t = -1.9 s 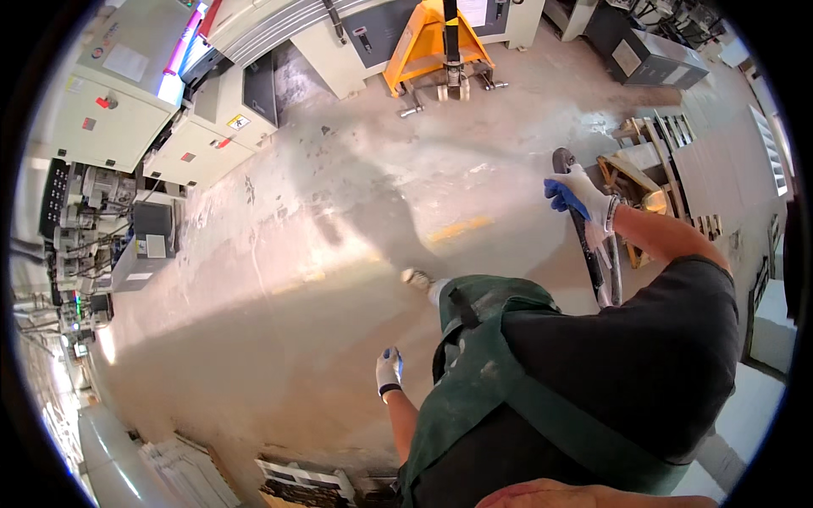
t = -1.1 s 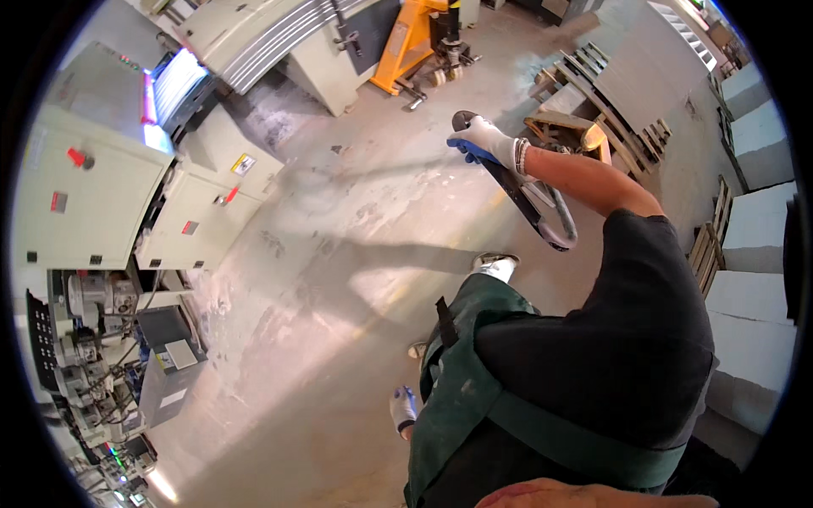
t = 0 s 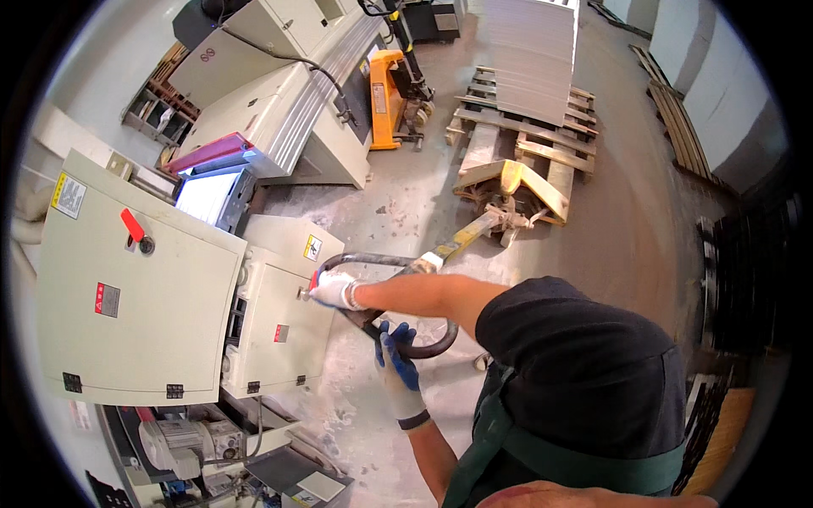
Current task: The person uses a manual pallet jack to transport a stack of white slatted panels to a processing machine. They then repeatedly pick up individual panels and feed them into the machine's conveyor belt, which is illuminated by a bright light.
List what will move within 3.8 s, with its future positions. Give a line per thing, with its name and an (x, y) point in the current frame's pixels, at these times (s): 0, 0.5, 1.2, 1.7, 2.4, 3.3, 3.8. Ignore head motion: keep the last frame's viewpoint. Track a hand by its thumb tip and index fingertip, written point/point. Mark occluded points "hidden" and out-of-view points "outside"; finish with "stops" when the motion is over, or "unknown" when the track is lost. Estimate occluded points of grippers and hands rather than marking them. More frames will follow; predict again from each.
yellow manual pallet jack with black loop handle: (508, 197) (445, 337) (399, 443) outside outside outside outside
wooden pallet: (523, 133) (474, 277) (442, 405) outside outside outside outside
stack of white slatted panels: (533, 57) (501, 208) (458, 372) outside outside outside hidden
left hand: (381, 339)/(386, 324) (345, 469)/(348, 453) outside outside outside outside outside
right hand: (313, 294)/(324, 290) (283, 425)/(293, 414) outside outside outside outside outside

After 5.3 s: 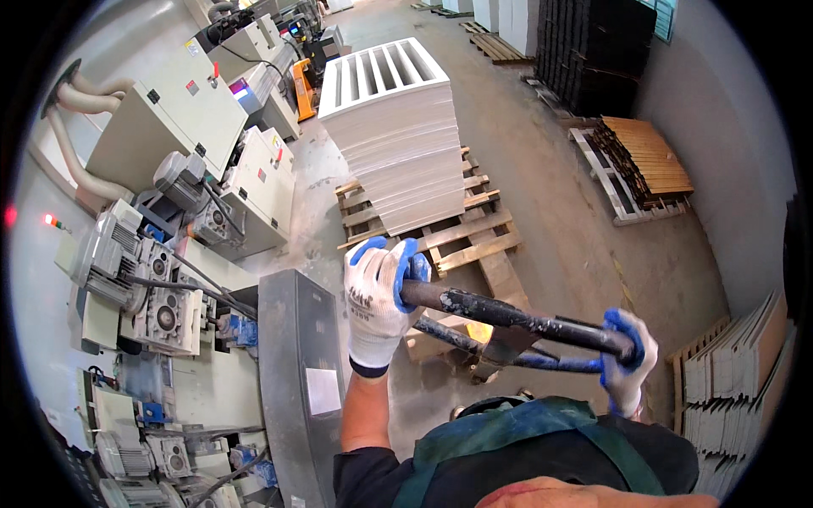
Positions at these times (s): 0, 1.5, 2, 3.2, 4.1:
yellow manual pallet jack with black loop handle: (489, 340) (525, 315) (585, 280) (580, 256) (556, 233)
wooden pallet: (438, 235) (432, 237) (457, 230) (464, 213) (486, 185)
stack of white slatted panels: (399, 142) (378, 155) (461, 139) (461, 137) (415, 121)
white slatted panel: (379, 74) (370, 82) (411, 77) (508, 90) (545, 68)
left hand: (418, 272)/(414, 245) (588, 149)/(586, 141) (606, 161)/(601, 150) (611, 196)/(603, 194) (592, 207)/(584, 204)
right hand: (609, 344)/(614, 318) (699, 232)/(706, 224) (674, 160)/(675, 161) (581, 136)/(576, 134) (574, 151)/(555, 142)

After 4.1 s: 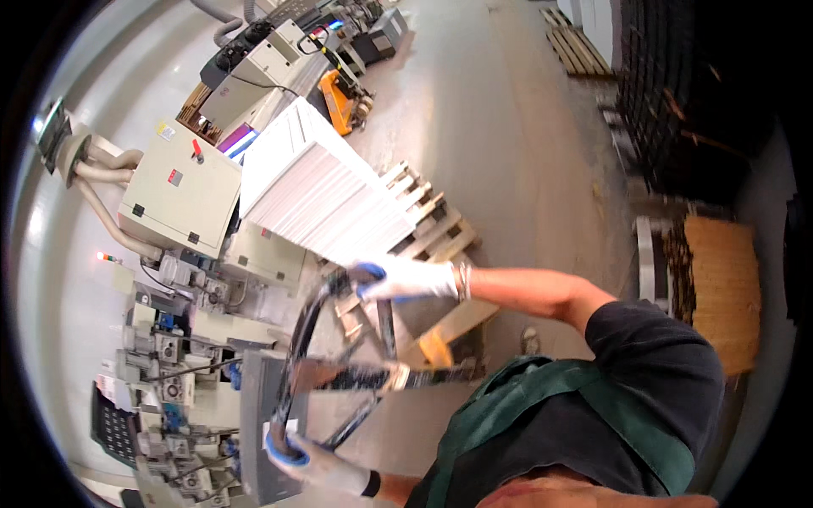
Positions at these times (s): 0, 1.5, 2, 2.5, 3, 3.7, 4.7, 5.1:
yellow manual pallet jack with black loop handle: (440, 358) (237, 142) stops
wooden pallet: (426, 241) (296, 193) stops
beige machine lid with red edge: (260, 114) (260, 114) (260, 114) (260, 114) (260, 114) (242, 131) (243, 108) (254, 111)
left hand: (288, 434)/(270, 431) (408, 141)/(407, 148) (386, 132)/(390, 139) (379, 142)/(381, 147) (317, 145)/(321, 151) (260, 137)/(259, 141) (250, 94)/(246, 93) (261, 85)/(260, 87)
right hand: (362, 296)/(351, 269) (455, 103)/(459, 106) (420, 88)/(423, 88) (309, 89)/(308, 93) (263, 122)/(257, 124) (257, 133)/(254, 136) (247, 87)/(251, 87) (262, 75)/(263, 77)

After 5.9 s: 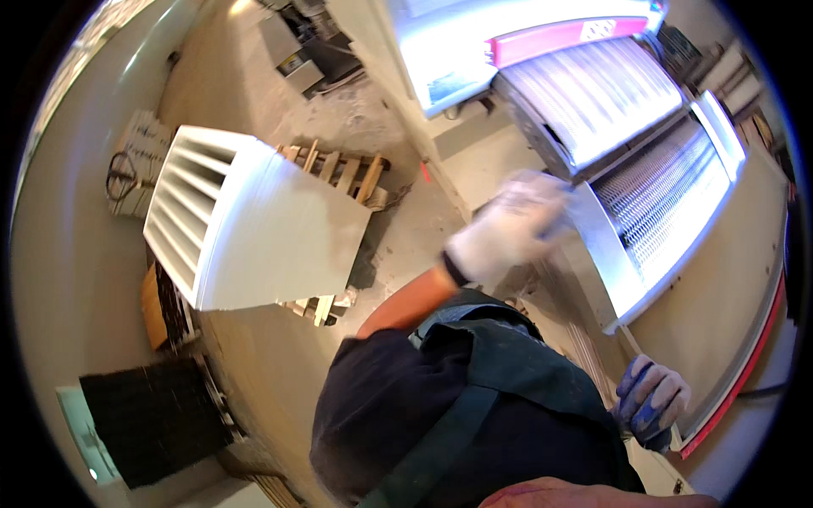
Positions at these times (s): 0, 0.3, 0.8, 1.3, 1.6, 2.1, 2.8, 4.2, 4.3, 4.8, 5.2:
white slatted panel: (193, 210) (193, 210) (208, 205) (266, 220) (276, 212) (228, 152) (575, 8) (649, 142) (648, 141) (625, 109) (616, 88)
white slatted panel: hidden hidden hidden (196, 190) (196, 190) (196, 190) (196, 190) (196, 190) (196, 190) (196, 190) (203, 211)
left hand: (567, 229)/(573, 201) (228, 254)/(208, 246) (230, 277)/(216, 261) (182, 287)/(170, 284) (182, 293)/(189, 301) (161, 301)/(162, 289) (358, 28)/outside (586, 79)/(582, 68) (588, 87)/(586, 71) (284, 175)/(261, 163) (222, 277)/(205, 272)
right hand: (651, 450)/(653, 431) (518, 267)/(502, 265) (283, 262)/(280, 266) (331, 257)/(325, 243) (342, 274)/(348, 229) (552, 256)/(453, 158) (615, 198)/(598, 184) (648, 239)/(641, 229) (649, 232)/(636, 228) (644, 149)/(627, 135) (486, 168)/(474, 166)

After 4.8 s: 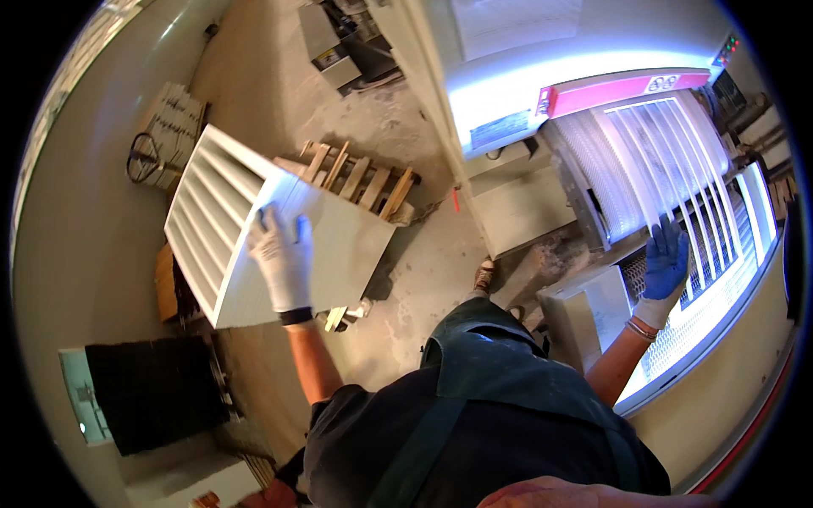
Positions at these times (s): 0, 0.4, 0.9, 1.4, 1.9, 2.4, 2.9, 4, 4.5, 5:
white slatted panel: (673, 184) (669, 158) (669, 158) (669, 158) (669, 158) (669, 158) hidden hidden hidden hidden
white slatted panel: (216, 216) (213, 232) (221, 281) (285, 270) (275, 139) (708, 150) (719, 213) (691, 198) (675, 192) (647, 170)
white slatted panel: hidden hidden (207, 210) (207, 210) (207, 210) (207, 210) (207, 210) (207, 210) (207, 210) (224, 224)
left hand: (303, 222)/(278, 208) (237, 300)/(220, 293) (287, 319)/(273, 288) (213, 324)/(216, 325) (198, 320)/(197, 303) (381, 61)/(339, 16) (648, 61)/(631, 31) (634, 148)/(631, 131) (337, 217)/(320, 204) (249, 300)/(230, 288)
right hand: (683, 242)/(671, 221) (517, 247)/(505, 239) (327, 303)/(323, 294) (369, 327)/(372, 302) (569, 288)/(551, 238) (649, 300)/(638, 280) (663, 317)/(657, 297) (671, 303)/(657, 293) (671, 242)/(657, 226) (429, 256)/(419, 254)

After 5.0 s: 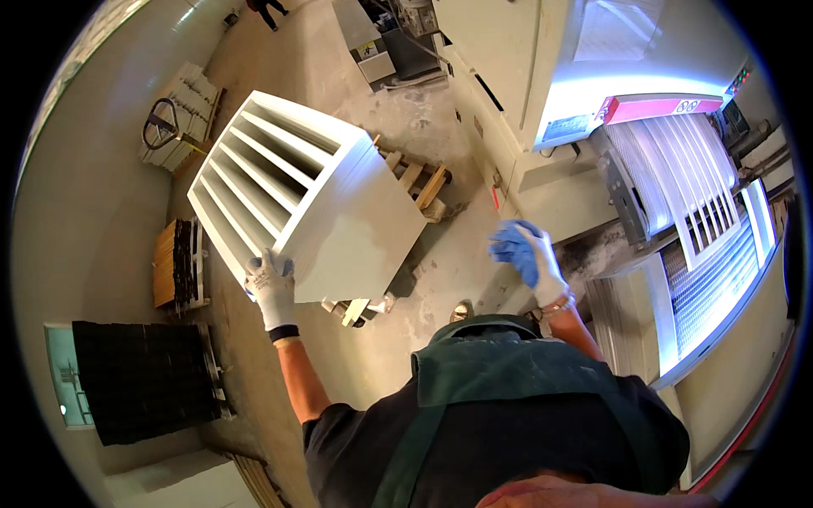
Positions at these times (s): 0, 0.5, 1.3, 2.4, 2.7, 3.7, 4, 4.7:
white slatted panel: (267, 184) (311, 221) (384, 156) (713, 187) (714, 219) (693, 206) (691, 189) (691, 189)
white slatted panel: hidden (260, 178) (260, 178) (260, 178) (260, 178) (260, 178) (260, 178) (307, 203)
left hand: (292, 268)/(269, 253) (289, 252)/(274, 233) (238, 277)/(245, 272) (680, 66)/(665, 51) (684, 123)/(676, 114) (620, 170)/(617, 156) (348, 214)/(320, 197) (367, 286)/(352, 261)
right hand: (520, 227)/(505, 226) (404, 280)/(397, 273) (627, 288)/(580, 228) (693, 290)/(687, 275) (690, 313)/(684, 299) (700, 288)/(689, 280) (677, 237)/(664, 225) (428, 277)/(414, 273)

